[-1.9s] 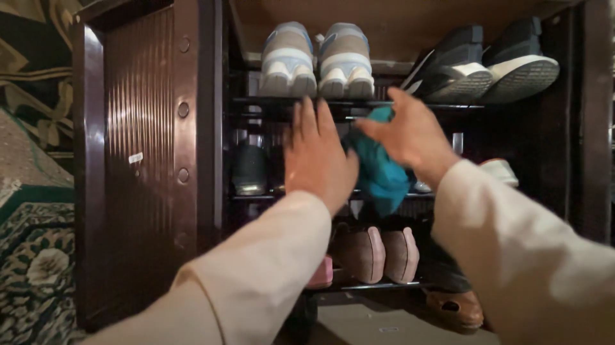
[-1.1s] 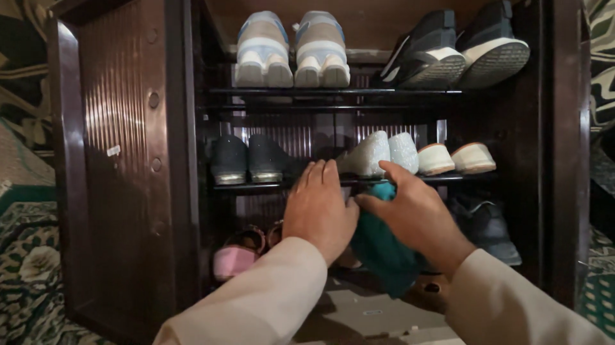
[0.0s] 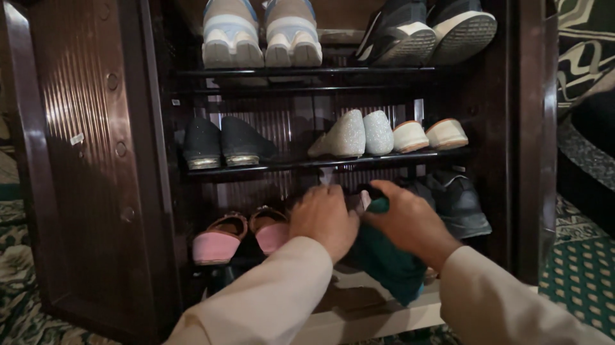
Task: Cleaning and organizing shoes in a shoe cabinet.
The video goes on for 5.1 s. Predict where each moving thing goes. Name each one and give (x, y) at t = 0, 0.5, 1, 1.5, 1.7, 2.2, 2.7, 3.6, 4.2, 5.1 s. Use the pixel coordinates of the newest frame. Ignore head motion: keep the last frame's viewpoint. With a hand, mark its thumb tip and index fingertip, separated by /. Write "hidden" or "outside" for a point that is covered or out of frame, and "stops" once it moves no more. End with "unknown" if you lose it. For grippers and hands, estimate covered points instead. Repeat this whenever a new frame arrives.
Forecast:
teal cleaning cloth: (389, 259) (407, 286) (403, 306) (410, 306) (423, 308) (428, 298) (421, 304) outside outside outside
tan perforated slingback sandal: hidden hidden hidden hidden hidden hidden (399, 259) (424, 286) (458, 297) (435, 276)
left hand: (356, 207)/(337, 200) (368, 195)/(354, 216) (359, 194)/(349, 213) (357, 211)/(347, 215) (369, 206)/(353, 215) (371, 251)/(355, 224) (375, 238)/(358, 219) (400, 249)/(380, 256) (478, 266)/(445, 275) (460, 299)/(441, 313)
right hand: (364, 215)/(377, 183) (391, 242)/(401, 244) (389, 279)/(392, 265) (395, 273)/(399, 260) (410, 274)/(409, 266) (397, 257)/(408, 253) (398, 267)/(410, 262) (423, 290)/(434, 285) outside outside

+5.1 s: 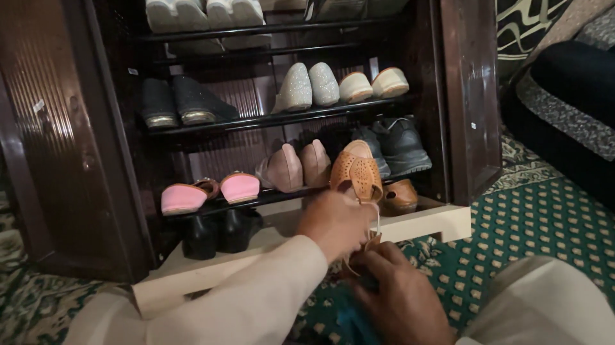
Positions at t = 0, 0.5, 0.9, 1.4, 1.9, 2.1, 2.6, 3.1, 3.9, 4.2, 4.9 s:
teal cleaning cloth: (354, 316) (351, 314) (433, 220) (384, 193) (386, 185) (361, 175) (383, 189) (369, 177) (367, 180) (377, 173) (353, 176)
tan perforated slingback sandal: (357, 196) (358, 199) (352, 196) (350, 190) (352, 193) (355, 195) (355, 197) (351, 198) (341, 182) (345, 192) (338, 199)
left hand: (373, 209)/(366, 228) (341, 188)/(360, 202) (345, 197)/(352, 192) (357, 200)/(363, 193) (365, 200)/(372, 196) (360, 197)/(369, 195) (359, 189)/(368, 199) (352, 179)/(360, 182) (354, 161)/(349, 164) (340, 156)/(350, 165) (326, 151)/(337, 157)
right hand: (355, 287)/(353, 258) (350, 287)/(349, 265) (436, 183)/(421, 179) (377, 173)/(371, 160) (382, 168)/(367, 161) (368, 188)/(352, 176) (384, 173)/(373, 165) (371, 187)/(363, 163) (365, 180)/(359, 153) (379, 151)/(368, 140) (348, 174)/(334, 149)

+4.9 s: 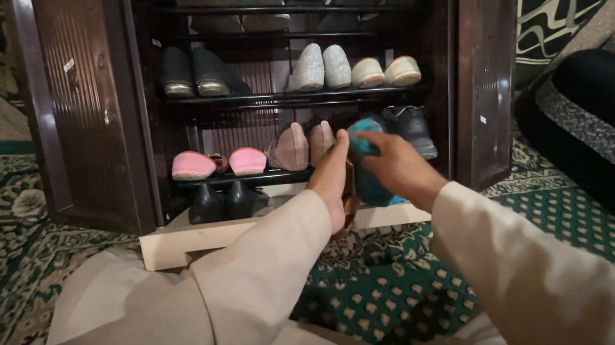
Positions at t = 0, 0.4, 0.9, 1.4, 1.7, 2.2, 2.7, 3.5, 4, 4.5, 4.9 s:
teal cleaning cloth: (367, 161) (366, 158) (369, 170) (371, 154) (370, 159) (375, 157) (373, 157) (357, 153) (370, 151) (393, 161) (378, 172)
tan perforated slingback sandal: (351, 182) (352, 184) (354, 181) (350, 177) (349, 175) (350, 175) (348, 177) (349, 179) (350, 180) (356, 172) (354, 164)
left hand: (344, 133)/(352, 142) (343, 129)/(334, 130) (346, 132)/(362, 143) (344, 126)/(342, 132) (344, 125)/(353, 135) (344, 124)/(353, 135) (342, 130)/(337, 128) (343, 128)/(346, 131) (344, 132)/(359, 136) (351, 131)/(356, 138) (360, 119)/(361, 129)
right hand: (363, 158)/(351, 134) (365, 168)/(356, 144) (369, 166)/(360, 150) (372, 156)/(366, 136) (372, 155)/(366, 134) (376, 149)/(373, 128) (373, 143)/(375, 126) (356, 167)/(357, 153) (362, 176)/(371, 146) (392, 159)/(385, 143) (381, 178)/(378, 161)

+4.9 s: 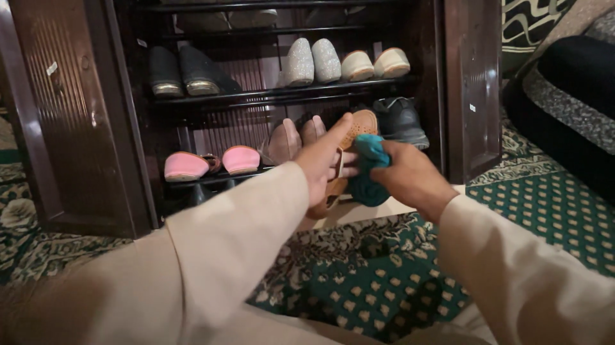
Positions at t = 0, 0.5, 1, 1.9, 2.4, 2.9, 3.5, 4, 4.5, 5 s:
teal cleaning cloth: (368, 170) (360, 175) (362, 184) (380, 143) (375, 153) (373, 150) (368, 164) (366, 169) (361, 158) (362, 172)
left hand: (348, 118)/(350, 127) (346, 133)/(347, 144) (348, 131)/(356, 143) (346, 133)/(348, 149) (343, 134)/(346, 148) (351, 135)/(359, 145) (342, 129)/(353, 138) (345, 126)/(358, 138) (349, 128)/(358, 135) (338, 123)/(343, 137)
right hand: (371, 175)/(367, 159) (366, 179)/(369, 163) (367, 180)/(366, 171) (381, 138)/(380, 119) (372, 142)/(373, 128) (367, 138)/(366, 123) (366, 161)/(362, 155) (363, 168)/(358, 162) (362, 159)/(359, 147) (360, 174)/(357, 160)

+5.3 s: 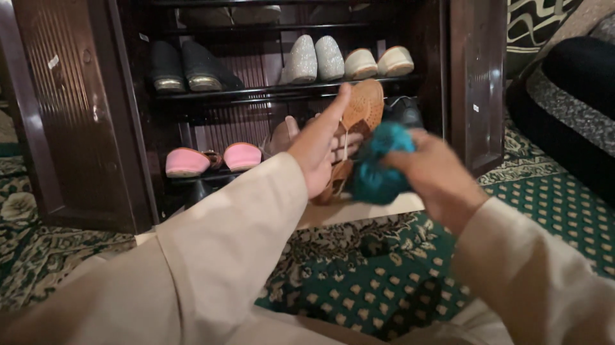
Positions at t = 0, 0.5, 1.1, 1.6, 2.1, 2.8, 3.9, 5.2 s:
teal cleaning cloth: (381, 165) (379, 177) (394, 140) (390, 127) (359, 144) (323, 146) (294, 119) (404, 211)
tan perforated slingback sandal: (352, 139) (363, 132) (364, 152) (356, 137) (339, 106) (302, 89) (270, 101) (290, 132)
tan perforated slingback sandal: (408, 176) (408, 176) (408, 176) (408, 176) hidden hidden hidden (379, 184)
left hand: (344, 92)/(355, 106) (353, 84)/(364, 108) (370, 91)/(383, 93) (347, 58)/(368, 82) (300, 40)/(355, 75) (267, 18)/(304, 59) (268, 10)/(282, 28) (287, 80)/(285, 80)
right hand: (378, 160)/(371, 144) (365, 155)/(368, 143) (379, 105)/(377, 102) (389, 95)/(383, 86) (348, 124)/(336, 104) (303, 160)/(308, 108) (275, 131)/(281, 63) (398, 186)/(399, 184)

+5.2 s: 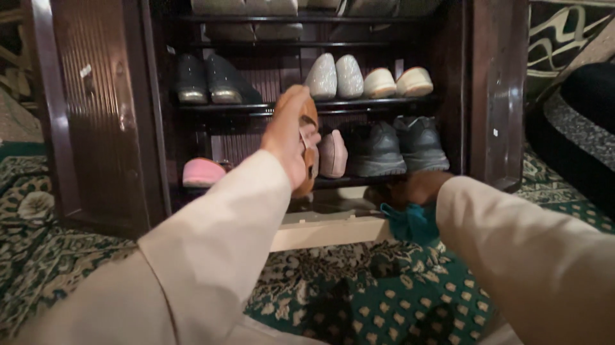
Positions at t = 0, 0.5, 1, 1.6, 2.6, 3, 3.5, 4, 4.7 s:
teal cleaning cloth: (413, 222) (414, 218) (415, 213) (432, 192) (348, 241) (351, 244) (349, 246) (349, 245) (389, 223)
tan perforated slingback sandal: (304, 141) (304, 135) (307, 135) (307, 138) (297, 147) (292, 151) (295, 160) (295, 150) (291, 159)
tan perforated slingback sandal: (389, 195) (387, 190) (377, 193) (361, 187) (347, 152) (348, 154) (347, 156) (349, 154) (353, 159)
left hand: (304, 91)/(301, 90) (306, 93)/(305, 101) (308, 87)/(307, 87) (306, 88)/(307, 88) (290, 135)/(297, 143) (290, 126)/(293, 135) (303, 130)/(304, 139) (320, 144)/(297, 144) (362, 146)/(357, 143)
right hand: (408, 197)/(409, 195) (404, 197)/(408, 193) (393, 194)/(413, 186) (411, 178)/(384, 173) (343, 198)/(350, 197) (342, 201)/(348, 199) (341, 200)/(348, 200) (336, 205)/(344, 197) (381, 174)/(397, 181)

